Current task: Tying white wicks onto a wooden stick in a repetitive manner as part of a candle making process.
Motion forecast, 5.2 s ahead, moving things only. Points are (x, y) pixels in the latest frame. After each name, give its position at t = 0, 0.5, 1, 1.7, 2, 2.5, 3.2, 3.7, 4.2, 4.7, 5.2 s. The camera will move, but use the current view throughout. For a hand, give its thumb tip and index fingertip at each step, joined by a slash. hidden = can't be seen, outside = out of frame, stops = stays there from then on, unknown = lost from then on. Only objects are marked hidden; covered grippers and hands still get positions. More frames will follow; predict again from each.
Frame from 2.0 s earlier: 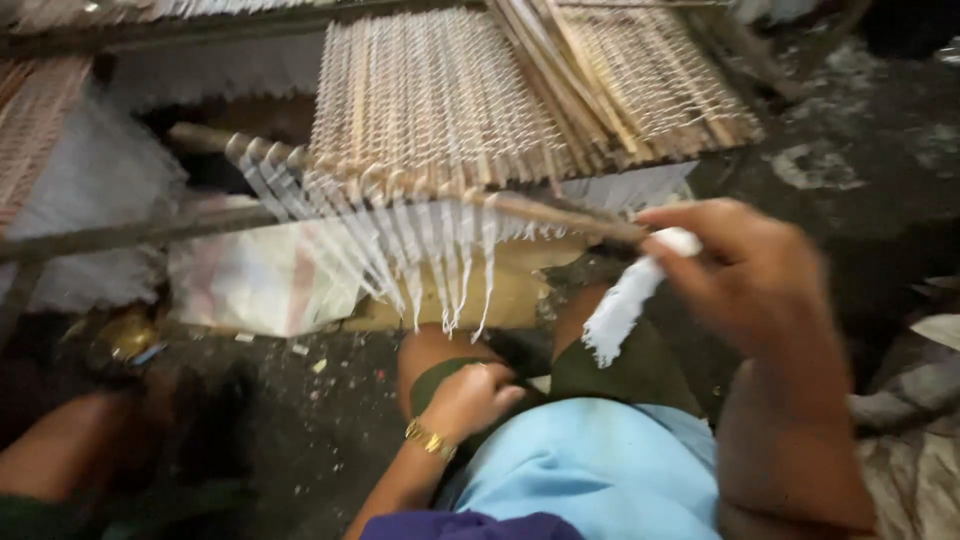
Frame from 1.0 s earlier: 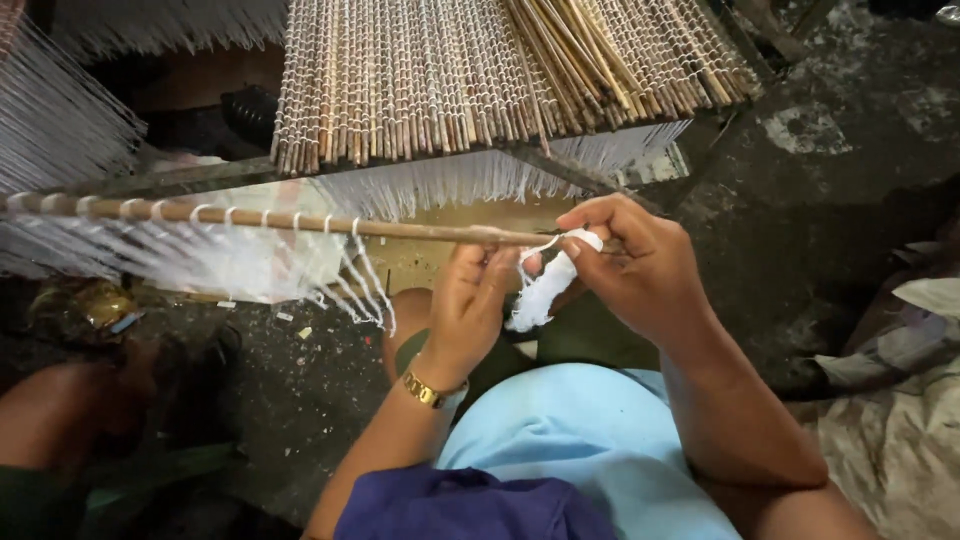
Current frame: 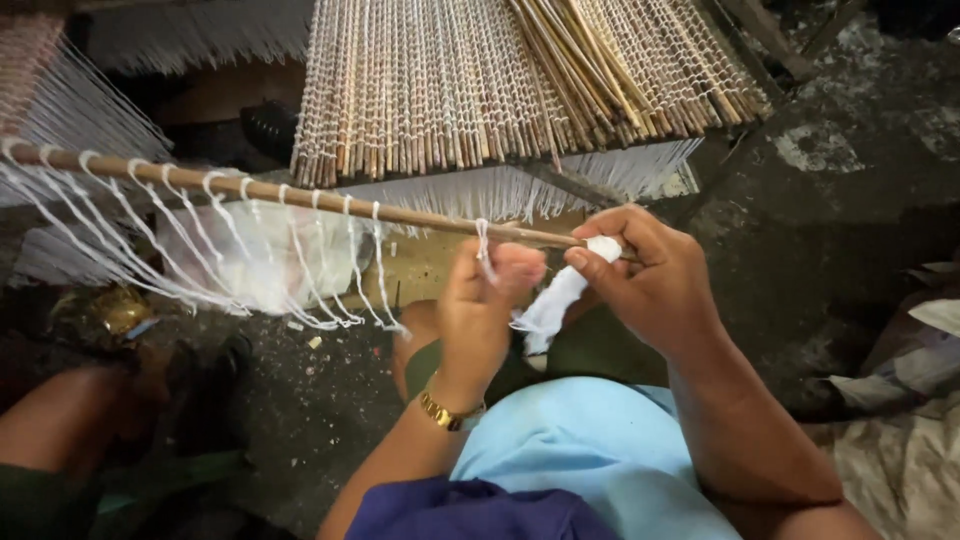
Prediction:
brown wooden stick with hanging wicks: (300, 198) (318, 217) (312, 199) (301, 221) (305, 195) (305, 209) (305, 197) (290, 196) (356, 154) (328, 168) (297, 193)
bundle of white wicks: (559, 294) (573, 296) (558, 285) (574, 272) (559, 296) (556, 287) (576, 284) (540, 287) (558, 257) (544, 244) (556, 249)
left hand: (521, 263)/(511, 252) (487, 269)/(487, 271) (508, 255)/(511, 257) (561, 281)/(560, 275) (482, 241)/(497, 240) (526, 258)/(534, 255) (488, 263)/(473, 263) (427, 234)/(449, 266) (417, 257)/(447, 294) (537, 250)/(545, 226) (558, 261)/(550, 247)
right hand: (574, 251)/(581, 243) (574, 246)/(595, 249) (585, 242)/(576, 242) (574, 257)/(580, 246) (593, 239)/(602, 237) (586, 245)/(585, 236) (600, 242)/(599, 234) (572, 242)/(574, 237) (605, 193)/(611, 182) (594, 204)/(570, 198) (574, 232)/(565, 229)

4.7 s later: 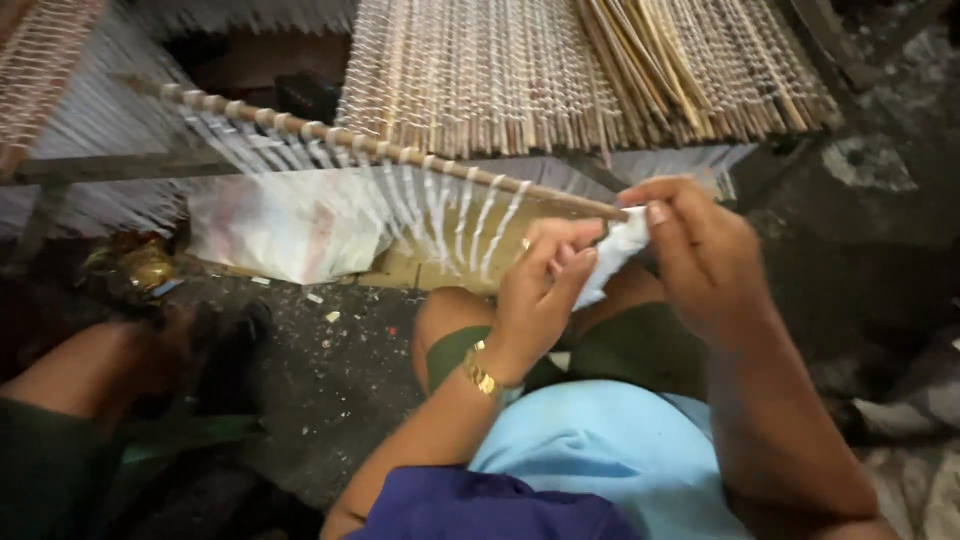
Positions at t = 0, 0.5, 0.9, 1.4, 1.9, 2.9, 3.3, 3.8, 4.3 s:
brown wooden stick with hanging wicks: (382, 150) (349, 174) (354, 162) (348, 162) (347, 150) (232, 223) (255, 219) (298, 221) (333, 185)
bundle of white wicks: (612, 252) (616, 262) (592, 275) (605, 266) (595, 270) (842, 281) (760, 307) (647, 342) (647, 342)
left hand: (587, 253)/(596, 229) (608, 266)/(601, 251) (553, 234)/(563, 240) (596, 240)/(583, 258) (585, 249)/(588, 251) (393, 221)/(415, 216) (440, 226)/(461, 217) (559, 246)/(572, 238) (600, 280)/(597, 267)
right hand: (659, 211)/(630, 203) (631, 238)/(621, 234) (647, 234)/(626, 224) (635, 237)/(611, 224) (630, 231)/(614, 220) outside/(957, 239) (603, 345)/(593, 337) (605, 257)/(589, 256) (598, 272)/(618, 236)

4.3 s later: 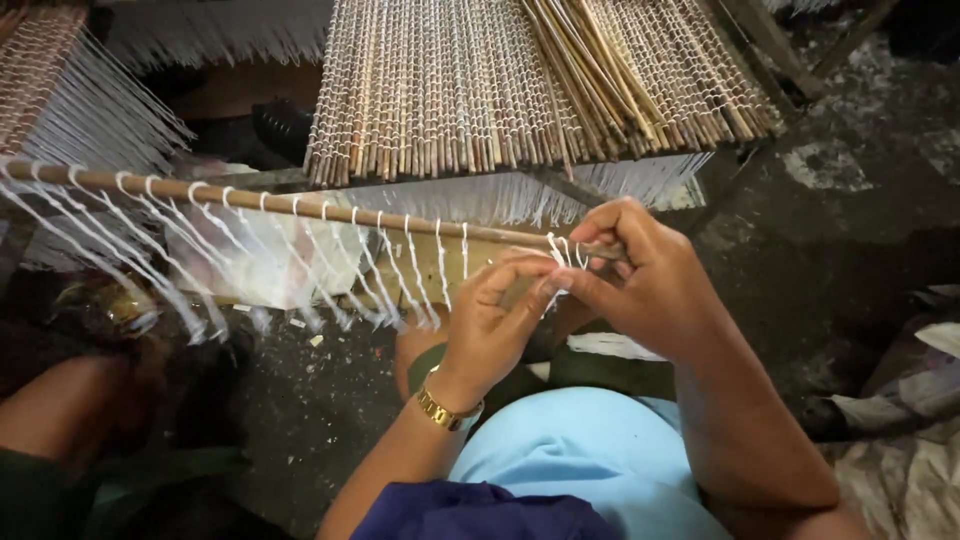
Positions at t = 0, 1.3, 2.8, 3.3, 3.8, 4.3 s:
brown wooden stick with hanging wicks: (300, 207) (277, 199) (588, 115) (390, 76) (289, 56) (227, 44)
left hand: (560, 285)/(557, 273) (498, 260)/(509, 286) (269, 111)/(283, 82) unknown
right hand: (559, 278)/(575, 243) (582, 264)/(572, 243) unknown

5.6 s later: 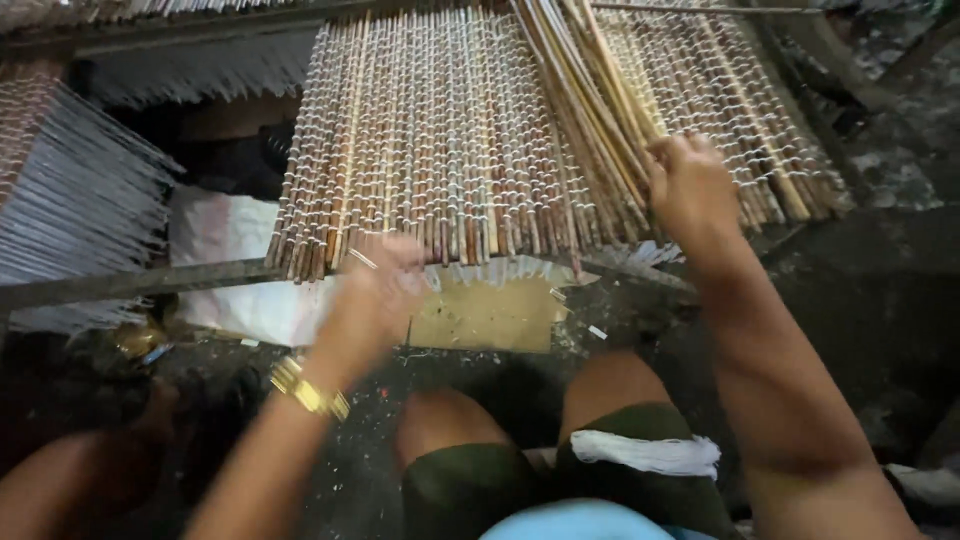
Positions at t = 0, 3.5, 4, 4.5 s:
bundle of white wicks: (645, 453) (640, 436) (521, 436) (532, 483)
light yellow wooden stick: hidden (807, 460) (760, 434) (727, 464)
left hand: (417, 284)/(410, 275) (573, 416)/(574, 390) (535, 420)/(518, 390) (510, 456)/(533, 418)

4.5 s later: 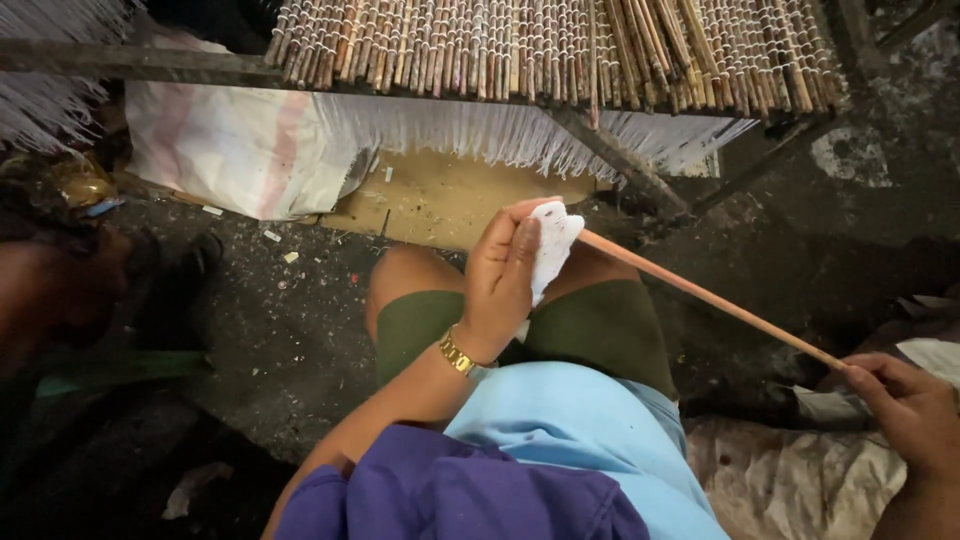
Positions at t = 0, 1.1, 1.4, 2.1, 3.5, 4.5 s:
bundle of white wicks: (550, 247) (542, 231) (550, 248) (552, 292) (593, 292) (590, 273)
light yellow wooden stick: (705, 297) (672, 287) (673, 284) (610, 118) (508, 219) (485, 199)
left hand: (531, 224)/(554, 204) (551, 238)/(525, 191) (537, 223)/(543, 209) (575, 248)/(578, 276) (580, 259)/(593, 253) (564, 251)/(578, 235)
right hand: (849, 365)/(839, 371) (801, 363)/(785, 363) (797, 360)/(792, 353) (565, 345)/(565, 311) (634, 252)/(631, 239) (636, 253)/(621, 248)

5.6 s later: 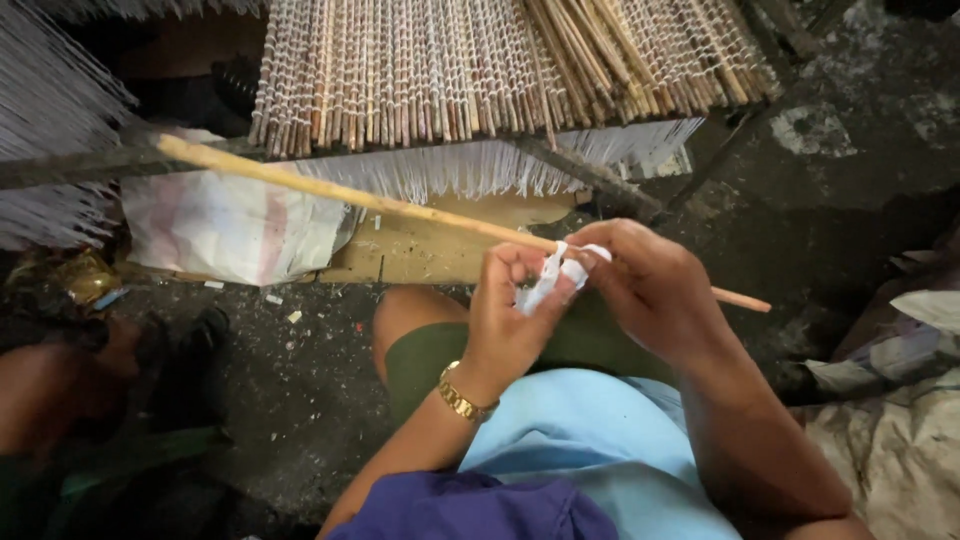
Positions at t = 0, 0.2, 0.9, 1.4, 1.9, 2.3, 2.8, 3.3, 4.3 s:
bundle of white wicks: (557, 273) (563, 276) (558, 286) (582, 277) (558, 292) (556, 294) (589, 272) (568, 279) (571, 258)
light yellow wooden stick: (465, 224) (469, 228) (465, 248) (467, 241) (498, 230) (524, 240) (508, 227) (483, 231) (432, 204)
left hand: (555, 280)/(535, 260) (567, 276)/(559, 270) (539, 279)/(549, 272) (563, 287)/(567, 268) (527, 259)/(530, 262) (474, 252)/(491, 250) (560, 275)/(561, 264) (564, 260)/(571, 255) (563, 262)/(565, 250)
right hand: (579, 251)/(570, 244) (581, 255)/(580, 245) (570, 271)/(579, 264) (574, 272)/(571, 265) (588, 265)/(587, 253) (589, 257)/(592, 256) (591, 257)/(595, 250) (594, 239)/(581, 233) (595, 239)/(590, 220)

